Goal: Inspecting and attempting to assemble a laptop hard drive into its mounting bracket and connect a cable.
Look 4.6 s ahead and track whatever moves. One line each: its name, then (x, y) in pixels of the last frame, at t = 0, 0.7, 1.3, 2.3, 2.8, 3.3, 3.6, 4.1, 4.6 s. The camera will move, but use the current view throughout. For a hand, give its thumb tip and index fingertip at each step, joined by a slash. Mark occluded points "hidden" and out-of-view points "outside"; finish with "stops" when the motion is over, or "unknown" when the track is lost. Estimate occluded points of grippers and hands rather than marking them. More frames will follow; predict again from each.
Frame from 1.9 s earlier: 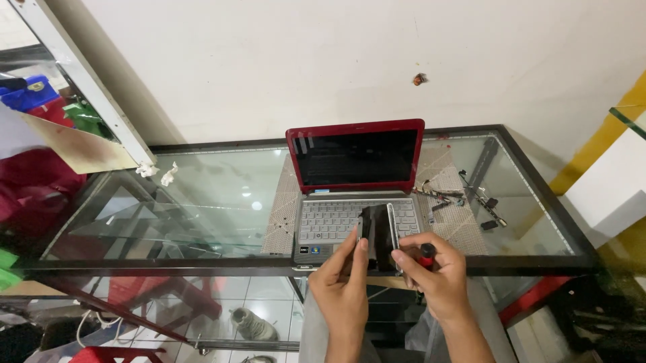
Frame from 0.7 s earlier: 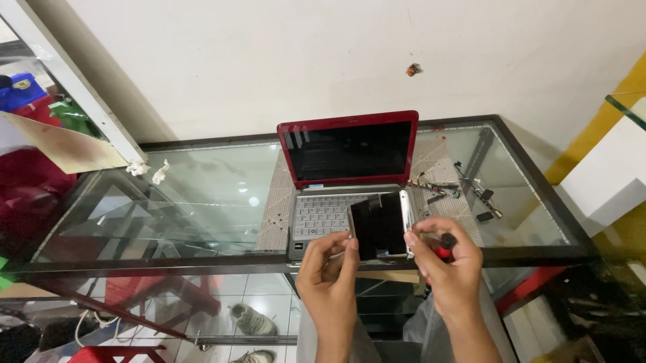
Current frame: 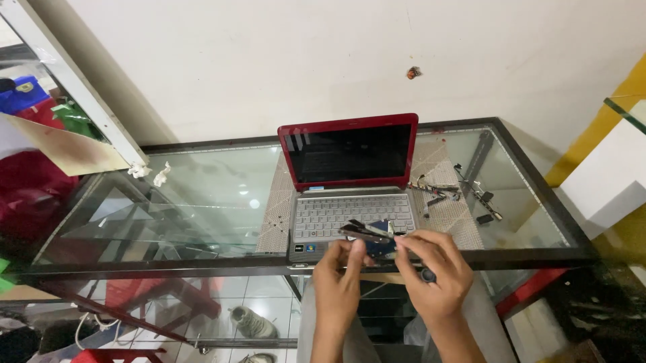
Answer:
metal hard drive bracket with foil cover: (369, 233) (352, 212) (347, 214) (353, 218) (381, 239) (371, 219) (375, 251) stops
red and black screwdriver: (428, 276) (406, 273) (411, 281) (406, 215) (393, 210) stops
left hand: (359, 243)/(366, 259) (343, 236)/(360, 229) (342, 236)/(359, 236) (343, 236)/(349, 247) (361, 243)/(346, 233) (355, 244)/(352, 233) (350, 246)/(349, 238) (352, 242)/(352, 243) (342, 242)/(355, 236)
right hand: (399, 244)/(399, 238) (383, 250)/(372, 244) (401, 237)/(396, 223) (432, 221)/(432, 218) (400, 232)/(405, 219) (395, 238)/(399, 210) (400, 240)/(403, 232) stops

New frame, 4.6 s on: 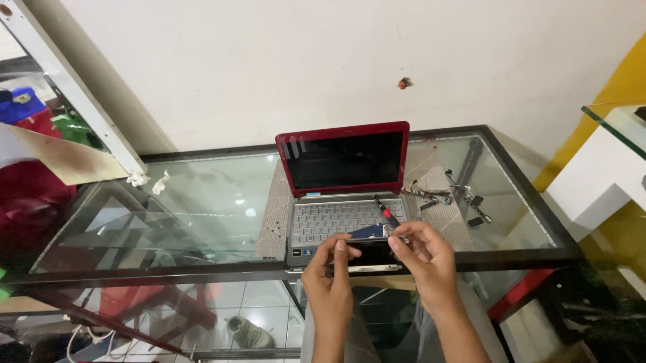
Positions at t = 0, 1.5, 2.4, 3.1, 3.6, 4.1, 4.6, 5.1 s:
metal hard drive bracket with foil cover: (371, 255) (371, 236) (390, 253) (371, 240) (370, 249) (373, 256) stops
left hand: (340, 243)/(352, 238) (356, 246)/(356, 242) (378, 255)/(386, 232) (356, 247)/(346, 236) (356, 248)/(357, 245) (357, 247)/(359, 237) (361, 249)/(361, 249) (367, 252)/(362, 229)
right hand: (392, 240)/(395, 233) (397, 242)/(402, 240) (393, 243)/(397, 225) (414, 238)/(394, 224) (388, 247)/(384, 240) (387, 247)/(381, 237) (385, 248)/(380, 231) (379, 254)/(376, 238)

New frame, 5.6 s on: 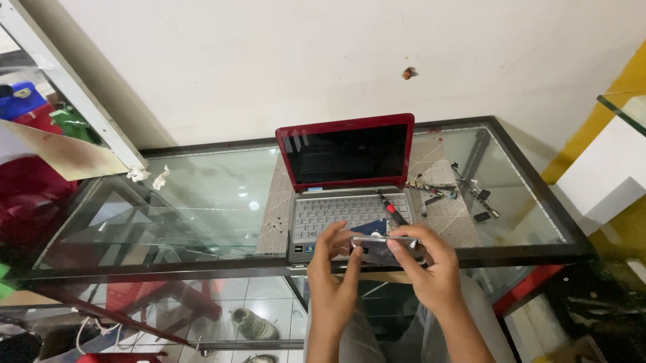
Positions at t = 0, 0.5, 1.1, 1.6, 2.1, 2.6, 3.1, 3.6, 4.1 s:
metal hard drive bracket with foil cover: (378, 250) (374, 243) (383, 245) (380, 231) (383, 235) (381, 242) (375, 243) (372, 249) (370, 253)
left hand: (358, 247)/(346, 223) (356, 246)/(329, 232) (367, 251)/(339, 231) (369, 249)/(360, 243) (365, 246)/(366, 229) (355, 247)/(355, 233) (352, 248)/(349, 229) (350, 252)/(340, 222) (376, 257)/(365, 226)
right hand: (392, 244)/(390, 235) (387, 245)/(401, 211) (392, 242)/(410, 211) (394, 239)/(400, 237) (396, 239)/(395, 227) (398, 246)/(399, 232) (400, 246)/(401, 215) (397, 248)/(396, 220) (390, 254)/(378, 237)

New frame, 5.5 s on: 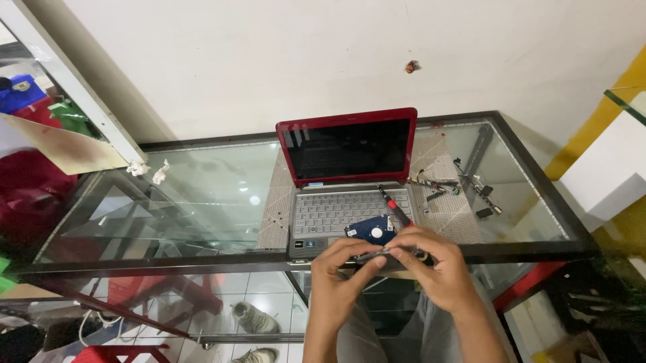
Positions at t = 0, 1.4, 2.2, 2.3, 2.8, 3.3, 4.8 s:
metal hard drive bracket with foil cover: (382, 257) (371, 218) (384, 228) (383, 230) (373, 217) (371, 230) (362, 225)
left hand: (383, 258)/(382, 250) (366, 247)/(366, 248) (374, 249)/(364, 254) (373, 248)/(363, 256) (358, 241)/(363, 243) (353, 241)/(358, 261) (367, 251)/(364, 241)
right hand: (393, 254)/(385, 247) (388, 248)/(386, 254) (386, 252)/(388, 235) (385, 252)/(388, 237) (390, 248)/(388, 243) (394, 238)/(386, 244) (390, 246)/(385, 249)

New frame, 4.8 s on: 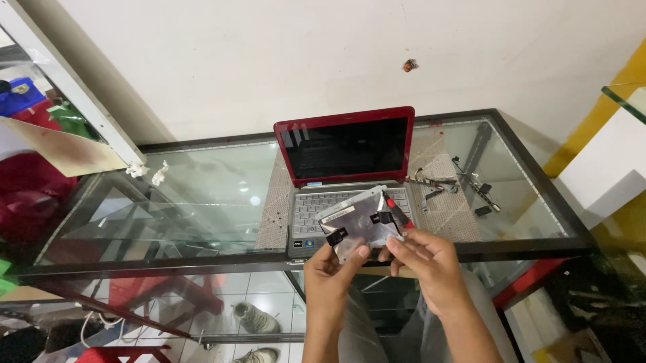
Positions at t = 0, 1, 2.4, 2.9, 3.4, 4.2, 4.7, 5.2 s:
metal hard drive bracket with foil cover: (360, 224) (364, 222) (428, 204) (422, 205) stops
laptop hard drive: hidden hidden (371, 238) (358, 235) (368, 223) (399, 240) (413, 240) (410, 240)
left hand: (366, 250)/(362, 239) (370, 247)/(364, 235) (375, 261)/(353, 226) (368, 251)/(339, 227) (372, 252)/(341, 214) (358, 250)/(355, 240) (383, 275)/(383, 270) (376, 278)/(376, 270)
right hand: (389, 244)/(383, 248) (385, 246)/(389, 248) (427, 219)/(428, 220) (421, 225)/(424, 237) (402, 230)/(387, 213) (417, 251)/(422, 225) (431, 250)/(430, 198) (421, 261)/(431, 195)

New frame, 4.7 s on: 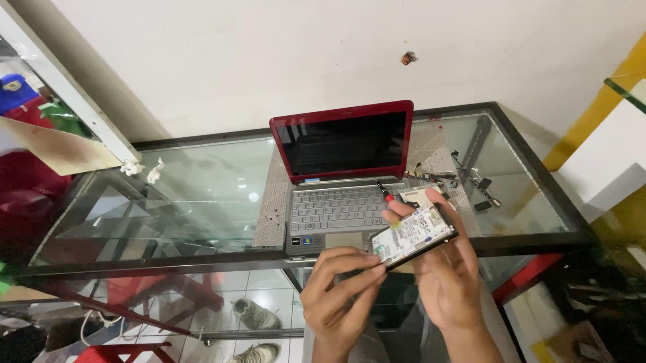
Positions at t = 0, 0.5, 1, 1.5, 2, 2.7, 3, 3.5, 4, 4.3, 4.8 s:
laptop hard drive: (413, 237) (410, 238) (413, 243) (402, 247) (400, 245) (392, 252) (377, 247) (374, 247) (377, 253) (376, 256) (365, 247)
left hand: (382, 274)/(382, 268) (375, 276)/(375, 269) (378, 273)/(372, 263) (370, 270)/(358, 263) (358, 258)/(355, 249) (342, 254)/(342, 229) (350, 261)/(327, 221) (359, 277)/(324, 229) (359, 277)/(324, 228) (352, 272)/(328, 230) (345, 267)/(315, 232)
right hand: (431, 248)/(430, 194) (421, 259)/(431, 191) (421, 256)/(430, 210) (427, 244)/(427, 217) (428, 248)/(431, 227) (417, 271)/(421, 259) (399, 275)/(401, 270) (402, 268)/(402, 273) (405, 270)/(406, 272) (406, 270)/(405, 270) (405, 271)/(409, 218)

